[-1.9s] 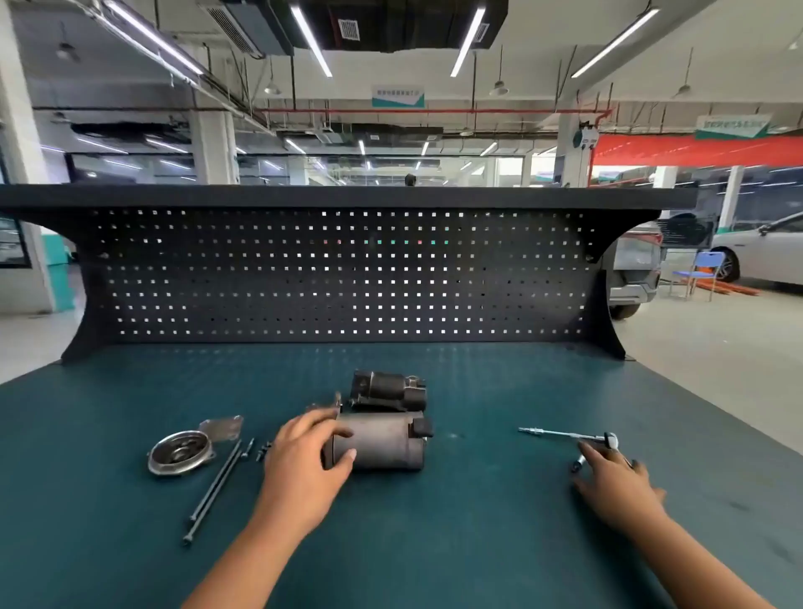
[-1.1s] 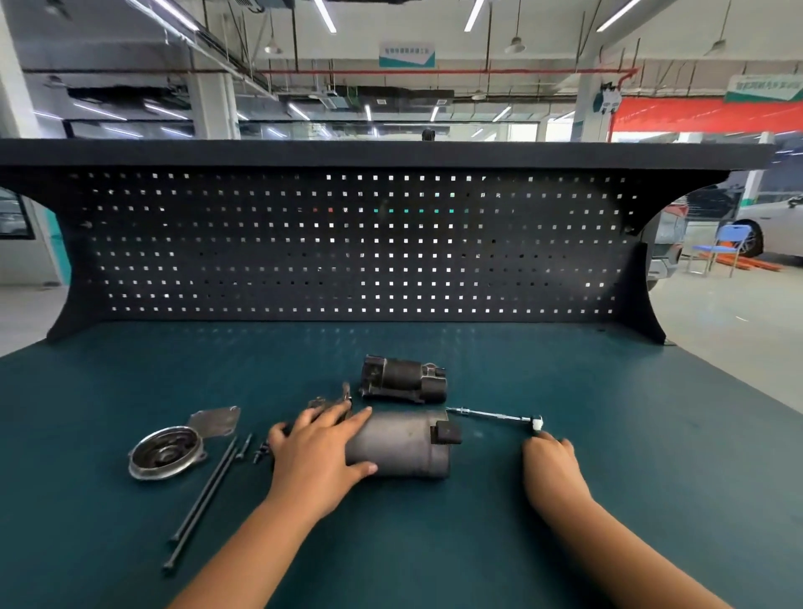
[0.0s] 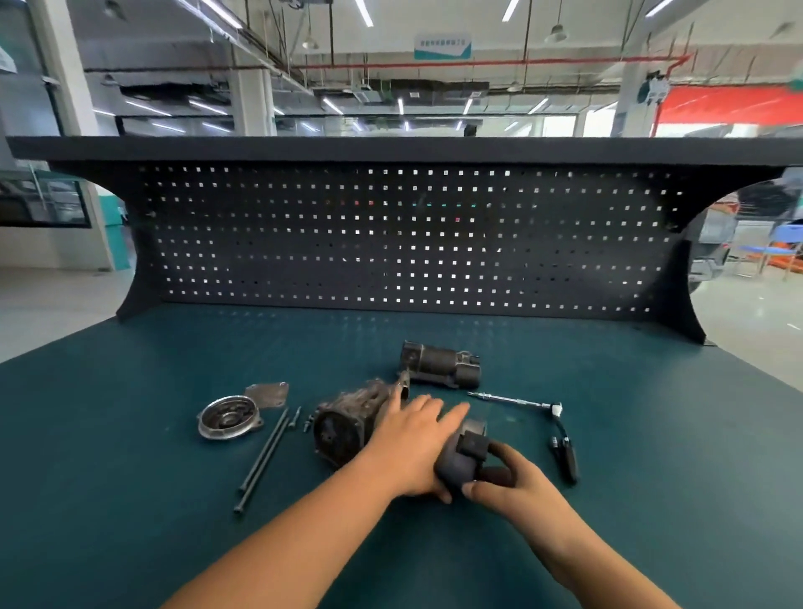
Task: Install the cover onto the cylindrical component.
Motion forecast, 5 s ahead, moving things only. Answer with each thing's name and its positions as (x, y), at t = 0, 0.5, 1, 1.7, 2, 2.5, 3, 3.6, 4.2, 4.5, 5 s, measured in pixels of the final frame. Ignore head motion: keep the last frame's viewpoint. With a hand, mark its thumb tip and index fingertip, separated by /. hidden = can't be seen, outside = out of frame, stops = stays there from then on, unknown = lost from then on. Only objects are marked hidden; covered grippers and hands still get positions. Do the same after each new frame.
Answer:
grey cylindrical motor assembly: (408, 442) (432, 430) (468, 444) (464, 428) (448, 428) (434, 411) (455, 423) (412, 416) stops
round metal end cover: (228, 417) (228, 417) (228, 417) (228, 417) (228, 417) (240, 412) (243, 363) (356, 283) (440, 290) (445, 313) (426, 313)
left hand: (448, 494)/(455, 401) (487, 485)/(488, 393) (480, 408)/(485, 377) (485, 386)/(465, 362) (450, 378)/(452, 359) (235, 420)/(212, 435) (241, 386)/(245, 382) (332, 274)/(349, 260) (446, 291)/(445, 260) (474, 343)/(447, 300) (433, 324)/(445, 297)
right hand: (462, 494)/(463, 447) (543, 492)/(518, 455) (471, 450)/(494, 359) (437, 452)/(467, 387) (419, 454)/(449, 391) (406, 436)/(440, 381) (418, 438)/(457, 404) (378, 431)/(422, 374) (378, 430)/(423, 373) (379, 430)/(424, 370) (380, 431)/(426, 367)

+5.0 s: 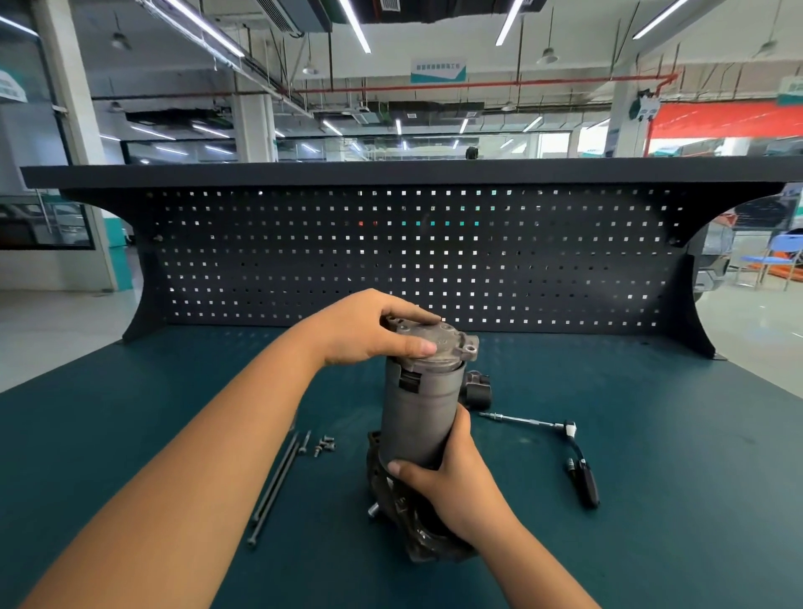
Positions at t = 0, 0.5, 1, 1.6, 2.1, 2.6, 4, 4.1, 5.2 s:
round metal end cover: (433, 342) (428, 344) (427, 346) (443, 357) (427, 342) (425, 340) (404, 352) (404, 354) (426, 344)
left hand: (439, 353)/(450, 324) (449, 351)/(441, 326) (445, 353)/(448, 321) (465, 385)/(488, 330) (460, 404)/(386, 331) (458, 407)/(422, 363) (448, 411)/(418, 359) (448, 409)/(419, 359) (409, 398)/(405, 385)
right hand: (387, 461)/(432, 394) (387, 460)/(428, 394) (386, 463)/(424, 399) (387, 460)/(425, 401) (422, 414)/(457, 316) (459, 388)/(433, 323) (415, 400)/(399, 330) (411, 399)/(399, 332) (400, 455)/(426, 399)

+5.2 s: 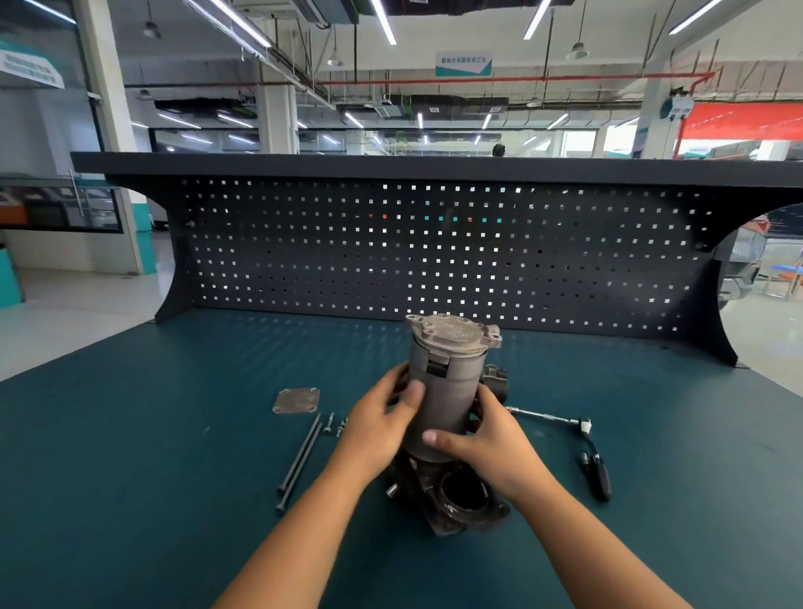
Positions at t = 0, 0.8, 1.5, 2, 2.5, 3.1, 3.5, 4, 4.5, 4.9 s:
grey cylindrical motor assembly: (443, 427) (437, 428) (497, 440) (469, 446) stops
round metal end cover: (452, 333) (452, 336) (527, 347) (480, 344) stops
long steel bolt: (301, 467) (293, 469) (359, 336) (461, 237) (456, 249) (464, 264) (450, 349) (438, 400) stops
left hand: (430, 384)/(426, 373) (287, 482)/(262, 504) (352, 278)/(361, 268) (452, 144)/(467, 132) (455, 157)/(473, 149) (477, 180)/(493, 171) (466, 271)/(478, 267) (456, 325)/(464, 321) (434, 451)/(426, 431) (430, 450)/(426, 445)
right hand: (419, 437)/(445, 387) (411, 431)/(437, 381) (488, 444)/(486, 400) (460, 458)/(460, 397) stops

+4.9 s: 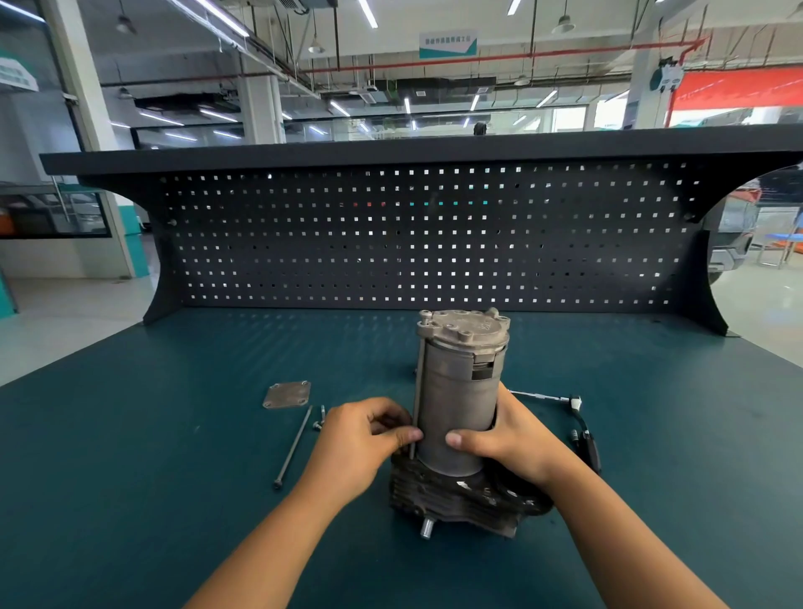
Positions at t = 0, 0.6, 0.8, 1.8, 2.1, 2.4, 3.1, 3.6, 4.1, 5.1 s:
grey cylindrical motor assembly: (455, 428) (455, 429) (455, 428) (451, 430) (452, 430) (456, 428) (455, 425) (414, 435) (406, 451) (475, 454)
round metal end cover: (464, 326) (464, 327) (464, 326) (459, 327) (460, 330) (462, 328) (461, 325) (414, 336) (399, 335) (543, 464)
long steel bolt: (419, 384) (419, 385) (418, 384) (414, 376) (413, 399) (417, 396) (417, 389) (422, 416) (443, 428) (483, 497)
left hand: (419, 435)/(414, 430) (426, 432)/(408, 413) (415, 426)/(412, 418) (439, 381)/(408, 334) (475, 359)/(459, 306) (481, 364)/(462, 306) (439, 383)/(449, 368) (429, 453)/(429, 391) (450, 450)/(400, 385) (486, 497)/(497, 409)
right hand: (444, 440)/(444, 379) (443, 441)/(444, 379) (444, 442)/(445, 379) (438, 445)/(440, 379) (445, 448)/(441, 379) (454, 441)/(447, 370) (440, 404)/(449, 342) (436, 405)/(424, 344) (409, 381)/(393, 303) (586, 470)/(553, 482)

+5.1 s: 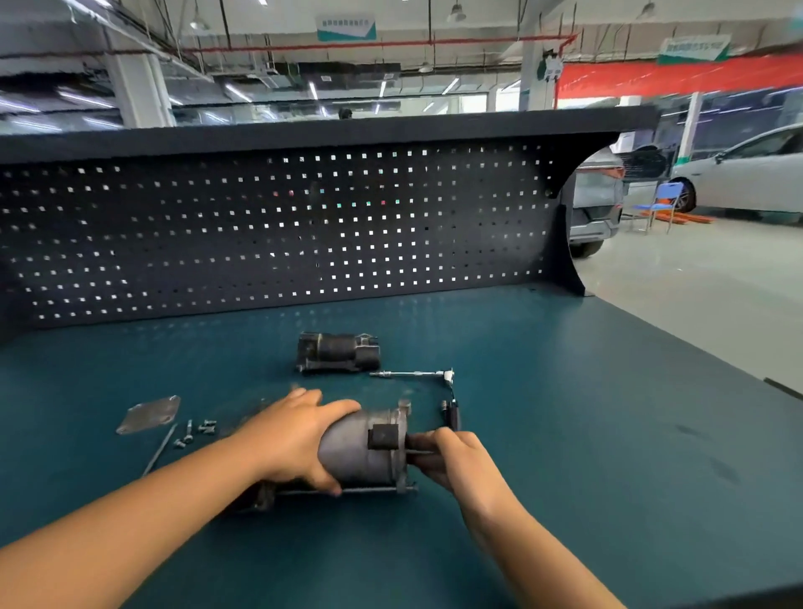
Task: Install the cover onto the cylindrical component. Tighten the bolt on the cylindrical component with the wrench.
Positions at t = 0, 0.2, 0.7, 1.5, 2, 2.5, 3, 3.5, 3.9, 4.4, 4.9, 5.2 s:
grey cylindrical motor assembly: (336, 450) (330, 454) (289, 455) (284, 451) (284, 455) (288, 454) (288, 453) (287, 454) (287, 449) (287, 448) (288, 457) (295, 458)
ratchet wrench with extension: (448, 378) (448, 378) (448, 378) (473, 451) (536, 453) (542, 474) (534, 478) (536, 482) (530, 478) (525, 477) (534, 501) (542, 500)
long steel bolt: (345, 491) (341, 494) (375, 500) (357, 495) (371, 497) (395, 498) (394, 498) (398, 499) (395, 494) (394, 494) (371, 499) (333, 497)
left hand: (345, 491)/(361, 401) (341, 497)/(353, 405) (407, 486)/(416, 428) (398, 473)/(405, 426) (398, 473)/(403, 433) (397, 477)/(403, 436) (398, 475)/(403, 437) (399, 477)/(405, 437) (399, 475)/(404, 434) (398, 468)/(405, 432) (404, 445)/(407, 416) (516, 511)/(512, 465)
right hand: (431, 446)/(395, 464) (420, 447)/(403, 463) (434, 459)/(398, 447) (503, 333)/(488, 340) (561, 312)/(562, 343) (537, 340)/(544, 365) (532, 347)/(537, 372) (521, 355)/(531, 375) (510, 359)/(516, 376) (514, 354)/(522, 376) (538, 438)/(558, 469) (549, 456)/(574, 489)

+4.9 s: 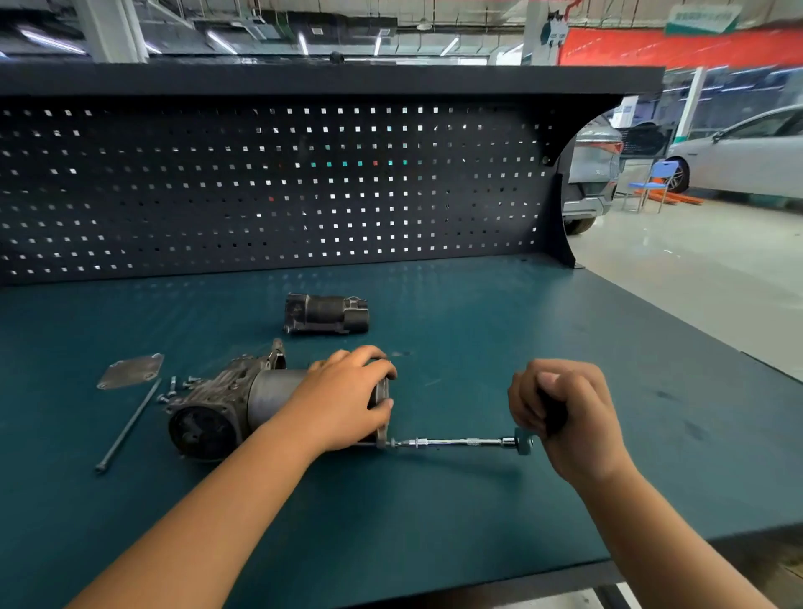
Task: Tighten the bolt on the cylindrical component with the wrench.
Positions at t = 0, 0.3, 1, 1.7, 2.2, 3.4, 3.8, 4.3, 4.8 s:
ratchet wrench with extension: (524, 441) (531, 442) (524, 426) (520, 422) (518, 426) (527, 427) (528, 422) (522, 430) (521, 422)
long steel bolt: (360, 445) (323, 442) stops
left hand: (394, 394)/(398, 367) (503, 457)/(500, 414) (493, 427)/(482, 427) (488, 424)/(478, 426) (491, 425)/(480, 427) (493, 428)/(479, 427) (492, 422)/(486, 425) (484, 422)/(476, 424) (474, 425)/(474, 424)
right hand: (530, 384)/(549, 413) (540, 402)/(563, 431) (518, 319)/(506, 332) (524, 409)/(512, 417) (514, 392)/(528, 425) (514, 428)/(514, 410) (517, 393)/(513, 408) (506, 454)/(496, 432) (507, 423)/(508, 419)

